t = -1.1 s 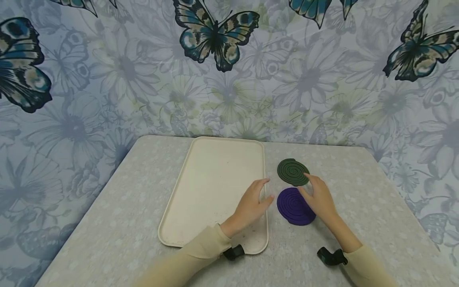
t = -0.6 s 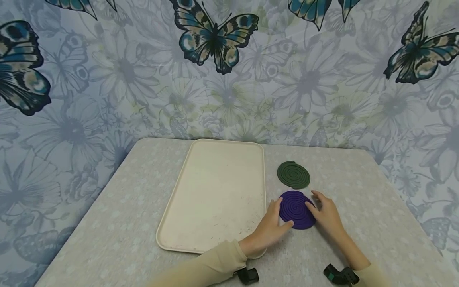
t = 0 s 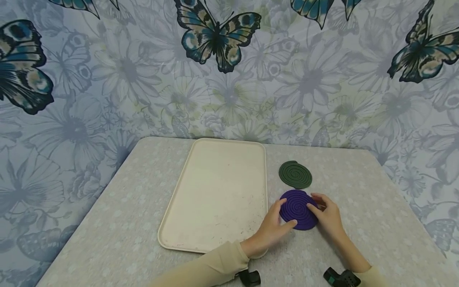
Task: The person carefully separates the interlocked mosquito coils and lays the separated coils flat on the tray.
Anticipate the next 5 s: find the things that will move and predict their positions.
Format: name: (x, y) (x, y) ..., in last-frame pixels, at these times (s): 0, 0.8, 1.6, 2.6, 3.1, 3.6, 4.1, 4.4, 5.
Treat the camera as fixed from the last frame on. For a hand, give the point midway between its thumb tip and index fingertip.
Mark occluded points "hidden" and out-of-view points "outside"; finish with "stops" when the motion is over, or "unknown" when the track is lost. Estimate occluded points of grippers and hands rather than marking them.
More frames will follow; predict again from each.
purple mosquito coil: (298, 210) (288, 180) (267, 161) (261, 154) (243, 150) (241, 150) (237, 150) (230, 148) (222, 155)
purple mosquito coil: (299, 210) (289, 180) (268, 161) (268, 153) (266, 155) (266, 155) (264, 157) stops
left hand: (284, 208) (269, 182) (252, 168) (252, 162) (228, 148) (221, 146) (214, 144) (208, 143) (203, 151)
right hand: (303, 198) (297, 172) (268, 162) (263, 156) (267, 155) (274, 155) (275, 155) (275, 155) (274, 158)

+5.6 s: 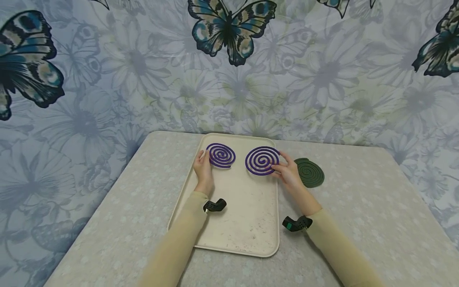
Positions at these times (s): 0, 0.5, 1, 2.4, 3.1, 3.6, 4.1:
purple mosquito coil: (263, 161) (252, 162) (257, 162) stops
left hand: (200, 151) (200, 148) (205, 149) (286, 165) (278, 160) (262, 171) (264, 178)
right hand: (270, 159) (262, 157) (269, 154) (316, 167) (311, 160) (287, 163) (282, 164)

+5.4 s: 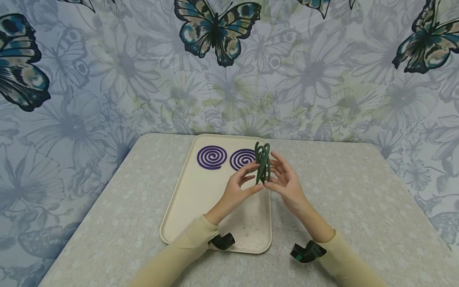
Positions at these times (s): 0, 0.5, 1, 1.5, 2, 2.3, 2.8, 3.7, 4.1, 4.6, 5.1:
green mosquito coil: (263, 163) (259, 160) (260, 161) (261, 165) (261, 166) (260, 169) stops
green mosquito coil: (264, 163) (264, 161) (263, 163) (263, 165) (264, 166) (263, 169) stops
left hand: (255, 174) (244, 169) (249, 171) (253, 172) (254, 174) (251, 171) (234, 161) stops
right hand: (262, 167) (269, 162) (270, 160) (272, 158) (272, 158) (271, 161) (271, 163) (277, 157) (276, 159) stops

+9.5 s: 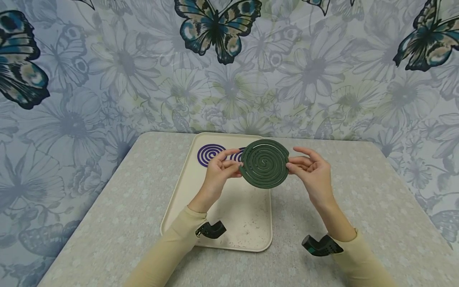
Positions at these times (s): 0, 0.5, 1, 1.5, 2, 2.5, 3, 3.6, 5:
green mosquito coil: (264, 163) (260, 164) (263, 163) (263, 165) (263, 165) (264, 165) (263, 164) (260, 163) (204, 183)
green mosquito coil: (265, 163) (264, 164) (266, 164) (265, 165) (265, 165) (266, 165) (265, 164) (265, 163) (251, 176)
left hand: (234, 158) (231, 158) (232, 159) (233, 158) (232, 158) (235, 160) (235, 159) (230, 157) (181, 177)
right hand: (284, 156) (280, 159) (283, 160) (283, 158) (284, 158) (284, 159) (285, 157) (285, 156) (266, 169)

